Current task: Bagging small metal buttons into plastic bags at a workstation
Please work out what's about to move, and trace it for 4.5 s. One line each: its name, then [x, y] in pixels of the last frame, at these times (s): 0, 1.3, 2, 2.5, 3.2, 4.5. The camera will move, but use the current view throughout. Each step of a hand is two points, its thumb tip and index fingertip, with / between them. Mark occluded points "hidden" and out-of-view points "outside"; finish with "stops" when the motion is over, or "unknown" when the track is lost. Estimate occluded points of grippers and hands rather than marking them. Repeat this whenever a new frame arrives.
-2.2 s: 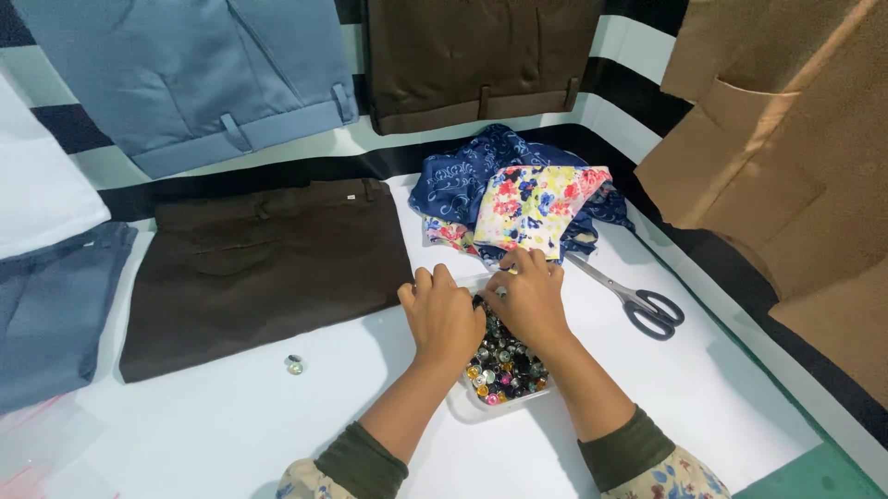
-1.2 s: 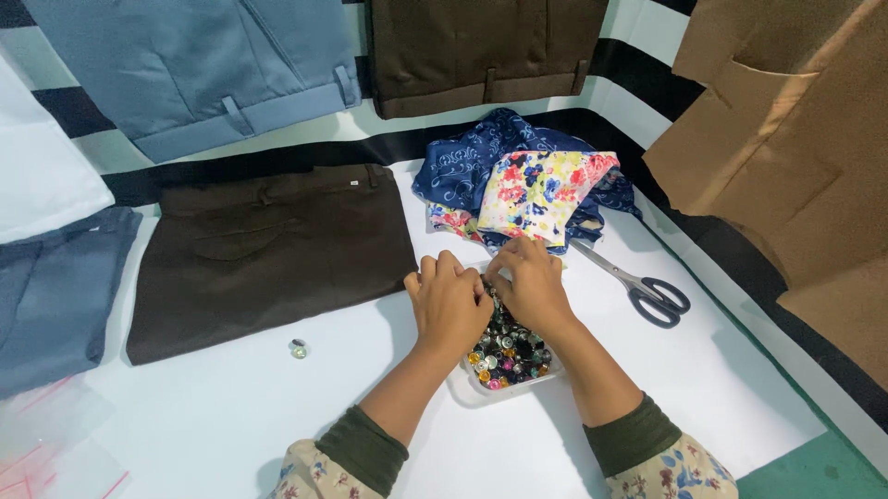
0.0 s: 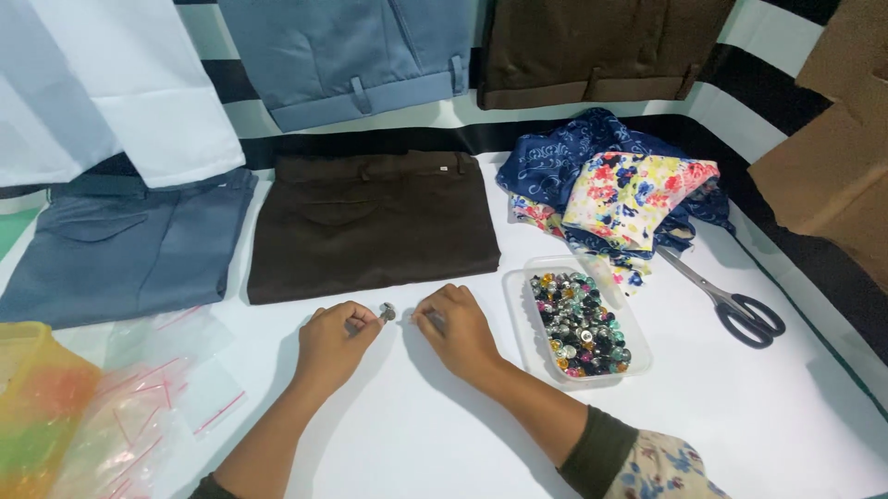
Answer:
small silver metal button: [387, 315] hidden [403, 306] stops
left hand: [376, 325]/[373, 328] [450, 318]/[454, 308] [556, 288]/[546, 287] [547, 283]/[547, 290] [556, 280]/[555, 283] [551, 275]/[547, 278]
right hand: [421, 320]/[421, 320] [521, 270]/[516, 261] [572, 313]/[570, 298] [572, 310]/[571, 300] [577, 283]/[573, 282] [575, 283]/[577, 278]

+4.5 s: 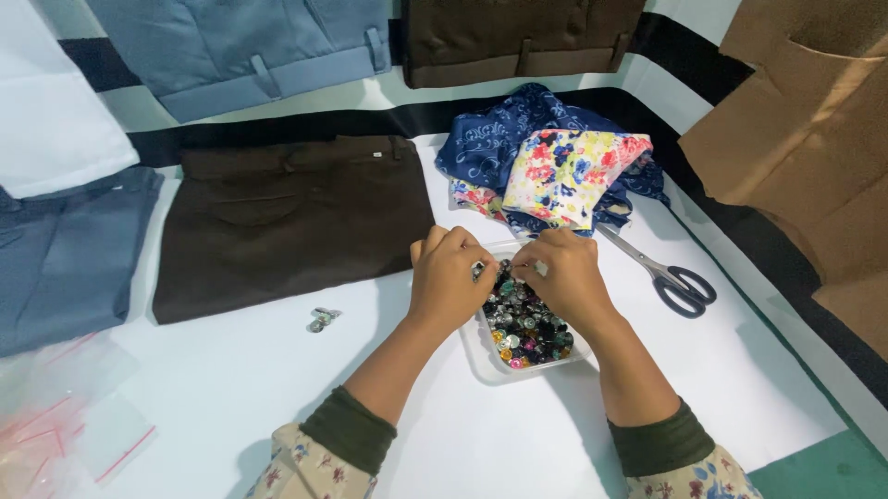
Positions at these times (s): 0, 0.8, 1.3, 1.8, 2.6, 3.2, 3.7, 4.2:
small silver metal button: [479, 269] [312, 329] [316, 333] stops
small dark metal button: [515, 269] [334, 327] [327, 333] stops
left hand: [489, 267]/[486, 269] [308, 334]/[306, 332] [311, 338]/[309, 333] [301, 336]/[304, 323] [328, 324]/[334, 298] [497, 295]/[502, 288] [516, 301]/[515, 290] [516, 282]/[514, 275]
right hand: [515, 272]/[517, 266] [346, 326]/[345, 325] [339, 331]/[338, 328] [352, 327]/[336, 321] [370, 322]/[346, 307] [532, 277]/[528, 268] [531, 284]/[528, 278] [529, 273]/[525, 273]

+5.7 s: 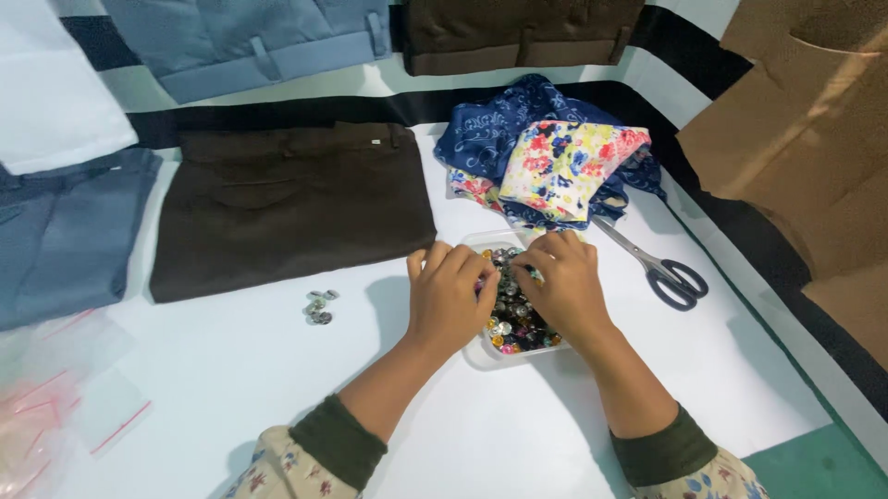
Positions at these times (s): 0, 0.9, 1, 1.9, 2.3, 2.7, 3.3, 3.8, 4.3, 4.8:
small clear zip bag: [110, 409] [110, 409] [110, 409] [110, 409] [117, 400] [124, 392] [155, 379] [211, 347] [254, 322] [252, 326]
left hand: [491, 275]/[487, 277] [315, 344]/[315, 349] [312, 342]/[313, 342] [313, 330]/[316, 305] [225, 316]/[228, 283] [114, 414]/[110, 378] [145, 406]/[153, 373] [193, 349]/[200, 336] [249, 322]/[242, 325] [248, 326]/[234, 342]
right hand: [519, 266]/[520, 265] [342, 329]/[344, 330] [339, 329]/[340, 329] [356, 315]/[332, 303] [318, 332]/[275, 320] [132, 446]/[127, 407] [154, 377]/[167, 382] [220, 356]/[205, 350] [273, 309]/[257, 292] [257, 333]/[252, 329]

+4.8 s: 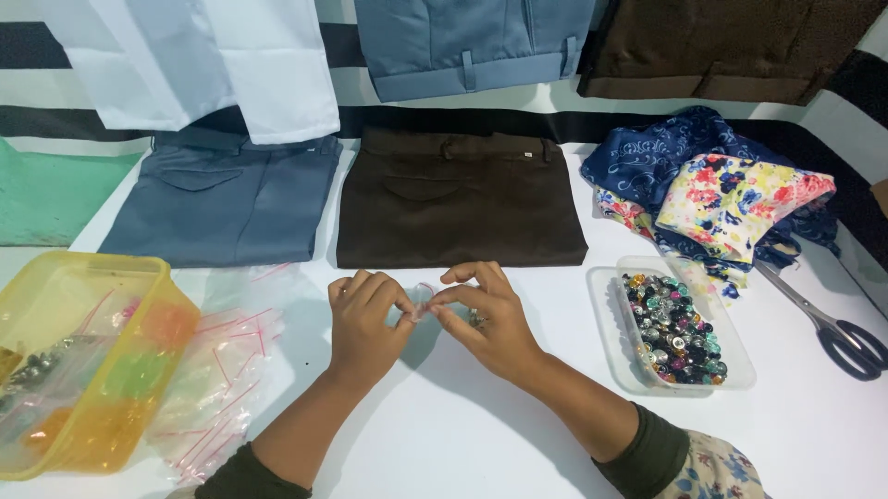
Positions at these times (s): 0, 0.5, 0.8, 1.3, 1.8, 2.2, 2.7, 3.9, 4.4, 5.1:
small clear zip bag: [420, 302] [432, 314] [428, 322] [419, 311] [421, 316] stops
left hand: [413, 302]/[406, 313] [458, 335]/[431, 317] [456, 345]/[450, 292] [443, 319]/[428, 290] [453, 327]/[438, 291] [456, 334]/[436, 292] [455, 336]/[435, 292] [457, 342]/[437, 298] [454, 339]/[437, 298] [453, 330]/[436, 290]
right hand: [435, 309]/[432, 304] [441, 319]/[446, 302] [441, 333]/[445, 313] [488, 320]/[483, 313] [482, 329]/[486, 317] [488, 315]/[488, 317] [463, 299]/[460, 295] [443, 307]/[441, 304] [464, 332]/[473, 325] [454, 301]/[454, 293]

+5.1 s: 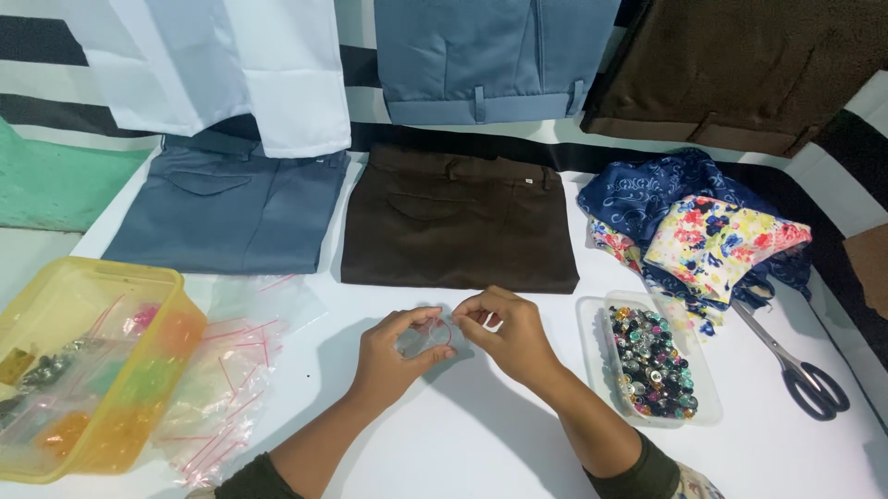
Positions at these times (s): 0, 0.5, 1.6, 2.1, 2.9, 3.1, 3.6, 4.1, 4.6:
right hand: [457, 323]/[457, 316] [470, 332]/[469, 325] [451, 320]/[448, 315] [470, 314]/[467, 308] [453, 315]/[446, 312] [470, 296]/[465, 290] [485, 314]/[475, 307] [467, 302]/[462, 296] [469, 311]/[473, 309]

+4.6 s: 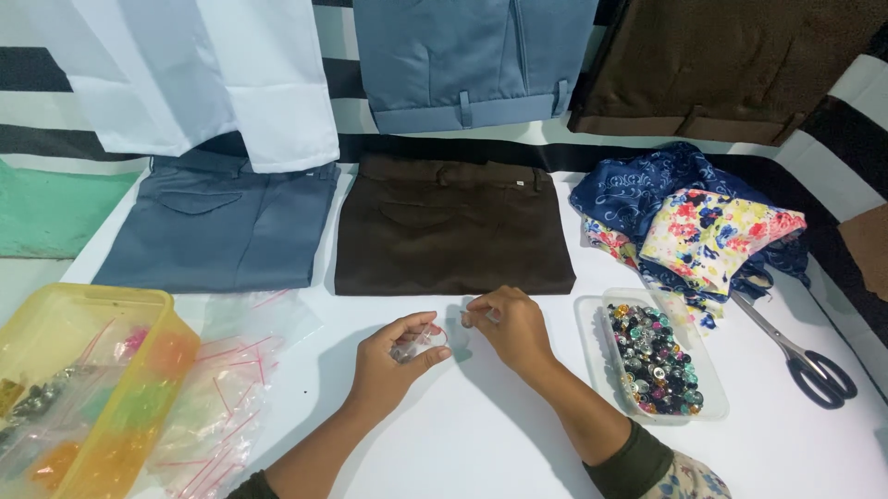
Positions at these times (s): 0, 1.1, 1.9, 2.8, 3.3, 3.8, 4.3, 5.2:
small clear zip bag: [419, 341] [419, 338] [426, 334] [432, 333] [395, 378] [210, 434] outside [34, 397]
left hand: [447, 351]/[436, 318] [446, 350]/[436, 317] [443, 346]/[429, 308] [444, 345]/[452, 336] [390, 364]/[401, 363] [250, 451]/[239, 428] outside [11, 448]/[6, 449]
right hand: [464, 318]/[468, 316] [457, 312]/[454, 314] [447, 318]/[443, 304] [447, 319]/[450, 310] [408, 358]/[394, 335] [226, 404]/[214, 385] [36, 405]/[25, 417] [89, 361]/[75, 376]

